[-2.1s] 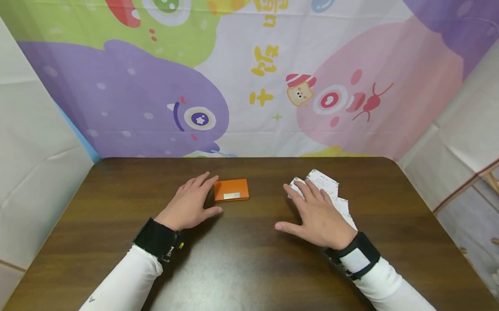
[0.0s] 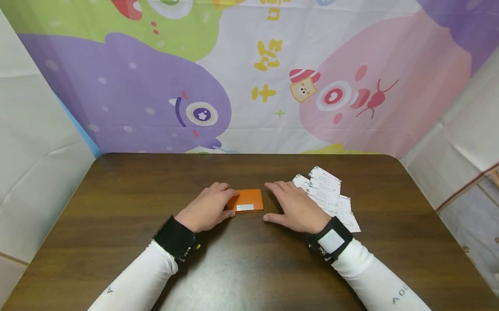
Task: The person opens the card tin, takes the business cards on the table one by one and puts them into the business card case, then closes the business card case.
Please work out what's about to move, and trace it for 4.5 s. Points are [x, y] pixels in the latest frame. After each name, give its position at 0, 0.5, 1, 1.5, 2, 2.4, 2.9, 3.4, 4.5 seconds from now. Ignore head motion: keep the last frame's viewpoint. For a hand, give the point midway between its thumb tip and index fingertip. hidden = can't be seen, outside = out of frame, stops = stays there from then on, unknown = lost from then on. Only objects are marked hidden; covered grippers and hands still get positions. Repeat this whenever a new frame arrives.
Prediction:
orange business card case: [246, 200] [253, 209] [254, 213] [254, 215] [253, 216] [252, 219] [252, 219] [252, 215] [252, 213]
left hand: [235, 202] [242, 210] [242, 214] [240, 216] [240, 214] [240, 212] [237, 203] [234, 196] [238, 210]
right hand: [262, 199] [260, 203] [259, 208] [258, 210] [259, 213] [263, 210] [264, 203] [265, 196] [266, 194]

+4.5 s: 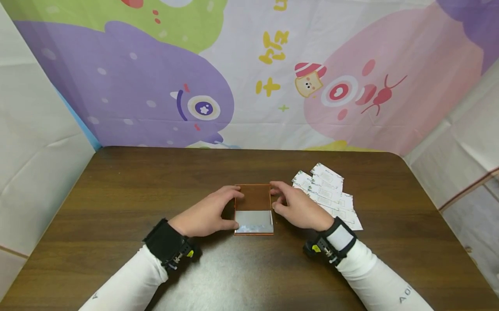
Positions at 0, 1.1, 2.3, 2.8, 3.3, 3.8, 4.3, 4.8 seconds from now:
white business card with leaf print: [327, 175] [327, 175] [327, 175] [327, 176] [328, 174] [326, 172] [322, 168] [308, 168]
right hand: [268, 191] [275, 188] [323, 173] [326, 177] [328, 176] [332, 169] [328, 165] [315, 164]

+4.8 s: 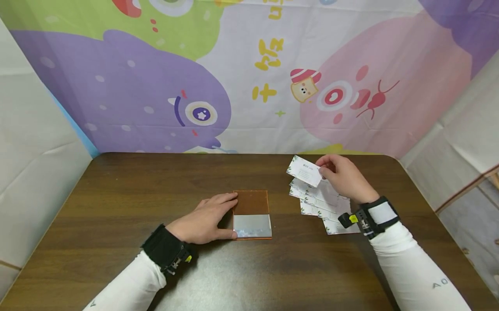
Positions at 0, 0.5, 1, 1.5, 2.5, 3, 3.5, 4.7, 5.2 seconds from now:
white business card with leaf print: [305, 171] [291, 175] [276, 184] [261, 196] [252, 215] [252, 222] stops
right hand: [312, 167] [299, 170] [284, 176] [269, 186] [258, 202] [258, 208] [258, 211] [263, 209] [276, 199]

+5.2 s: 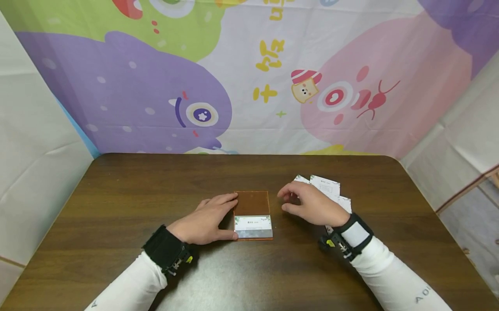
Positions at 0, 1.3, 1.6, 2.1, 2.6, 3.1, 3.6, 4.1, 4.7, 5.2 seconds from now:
white business card with leaf print: [326, 185] [326, 185] [326, 185] [326, 185] [324, 185] [326, 183] [326, 183] [321, 181] [309, 180] [297, 181]
right hand: [277, 200] [319, 182] [323, 182] [327, 185] [327, 187] [328, 186] [331, 180] [327, 176] [317, 174] [305, 175]

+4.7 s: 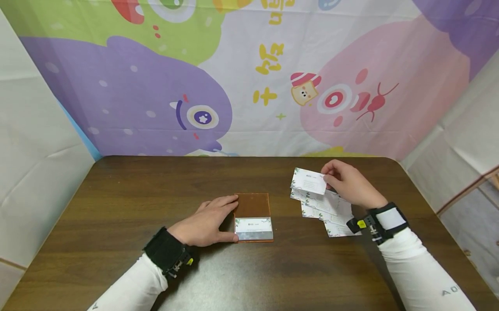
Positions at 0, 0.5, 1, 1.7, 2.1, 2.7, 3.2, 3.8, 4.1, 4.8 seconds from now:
white business card with leaf print: [309, 181] [297, 182] [283, 187] [265, 198] [259, 205] [254, 214] [253, 218] [254, 223] stops
right hand: [317, 175] [305, 177] [293, 179] [275, 187] [267, 192] [262, 200] [262, 204] [262, 210] [262, 212] [261, 216]

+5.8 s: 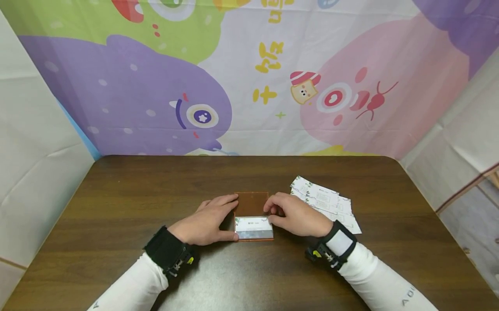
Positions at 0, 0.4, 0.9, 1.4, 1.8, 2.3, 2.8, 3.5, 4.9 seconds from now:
right hand: [264, 212] [270, 208] [283, 200] [300, 191] [309, 189] [318, 189] [323, 191] [324, 195] [320, 184]

